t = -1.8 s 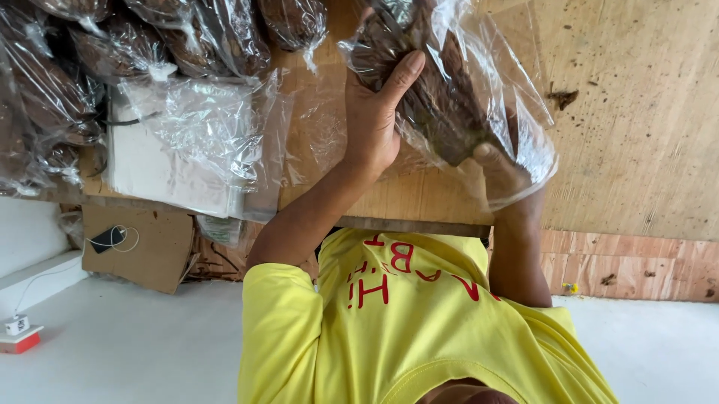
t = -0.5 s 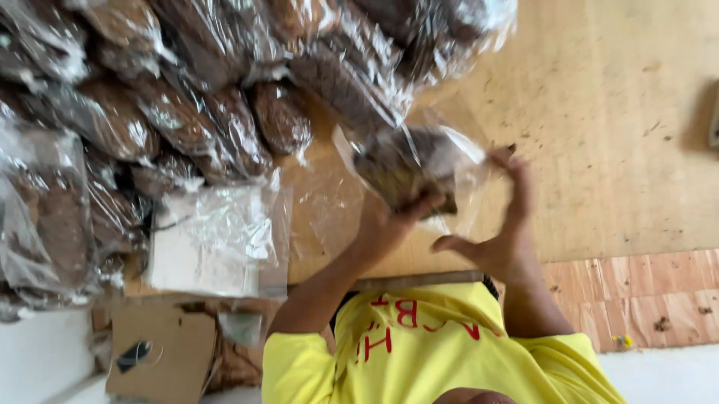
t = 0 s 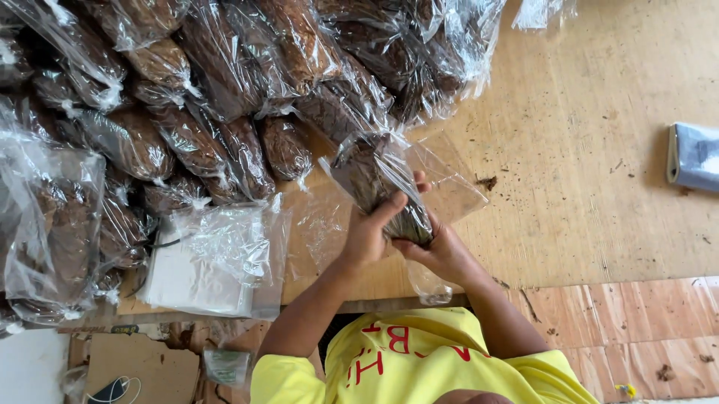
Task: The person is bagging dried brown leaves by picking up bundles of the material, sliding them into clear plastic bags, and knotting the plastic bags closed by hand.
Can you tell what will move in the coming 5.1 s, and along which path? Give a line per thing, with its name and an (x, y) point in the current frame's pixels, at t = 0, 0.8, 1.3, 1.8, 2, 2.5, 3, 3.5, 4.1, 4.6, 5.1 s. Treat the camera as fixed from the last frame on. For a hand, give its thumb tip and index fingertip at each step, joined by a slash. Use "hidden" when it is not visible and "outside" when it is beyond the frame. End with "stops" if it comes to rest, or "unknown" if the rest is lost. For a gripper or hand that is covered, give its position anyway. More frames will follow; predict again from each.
clear plastic bag of dried brown leaves: (382, 189) (343, 203) (353, 239) (457, 275) (413, 301) (406, 323) (388, 316) (344, 322) (329, 252) (424, 237) (462, 190)
left hand: (412, 195)/(405, 164) (292, 159)/(294, 147) (282, 273)/(313, 252) (346, 272)/(383, 251) (446, 298)/(429, 199) (461, 295)/(473, 302) (429, 275)/(418, 305) (428, 294)/(406, 317) (436, 294)/(422, 286) (436, 283)/(447, 272) (451, 208)/(440, 202)
right hand: (395, 252)/(402, 228) (435, 233)/(437, 249) (431, 262)/(399, 248) (538, 200)/(522, 176) (417, 256)/(409, 241) (432, 231)/(420, 251) (537, 246)/(515, 259) (424, 282)/(413, 271) (469, 294)/(470, 292) (501, 261)/(486, 257) (442, 222)/(446, 225)

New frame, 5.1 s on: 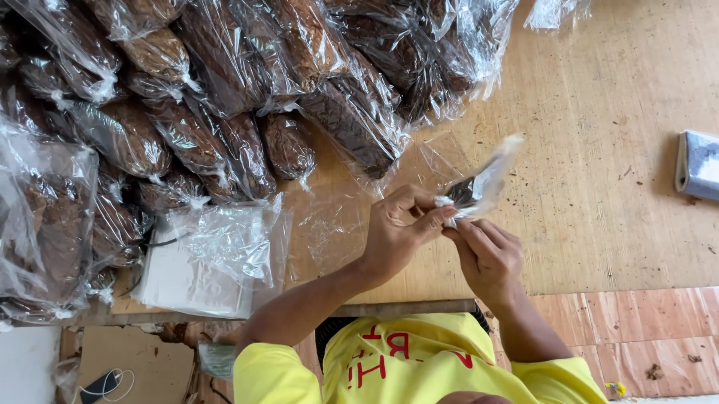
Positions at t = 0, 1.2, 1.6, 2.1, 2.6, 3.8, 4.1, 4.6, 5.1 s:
clear plastic bag of dried brown leaves: (469, 193) (430, 274) (405, 270) (408, 270) (394, 268) (405, 232) (407, 230) (431, 212) (454, 221)
left hand: (458, 212)/(446, 205) (429, 226)/(427, 222) (425, 219)/(428, 217) (426, 214)/(429, 212) (413, 207)/(415, 201) (388, 188)/(373, 156) (391, 182)/(377, 157) (388, 182)/(373, 148) (423, 203)/(423, 196)
right hand: (447, 225)/(451, 229) (437, 220)/(432, 216) (429, 225)/(433, 215) (431, 224)/(441, 219) (431, 212)/(438, 195) (402, 239)/(409, 189) (400, 245)/(408, 189) (449, 249)/(472, 193) (528, 215)/(505, 215)

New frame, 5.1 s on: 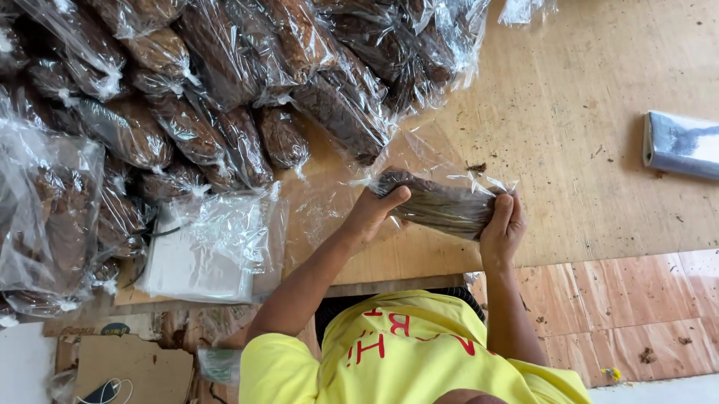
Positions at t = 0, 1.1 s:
left hand: (411, 189)/(411, 184) (355, 245)/(354, 235)
right hand: (510, 198)/(489, 200) (488, 276)/(492, 278)

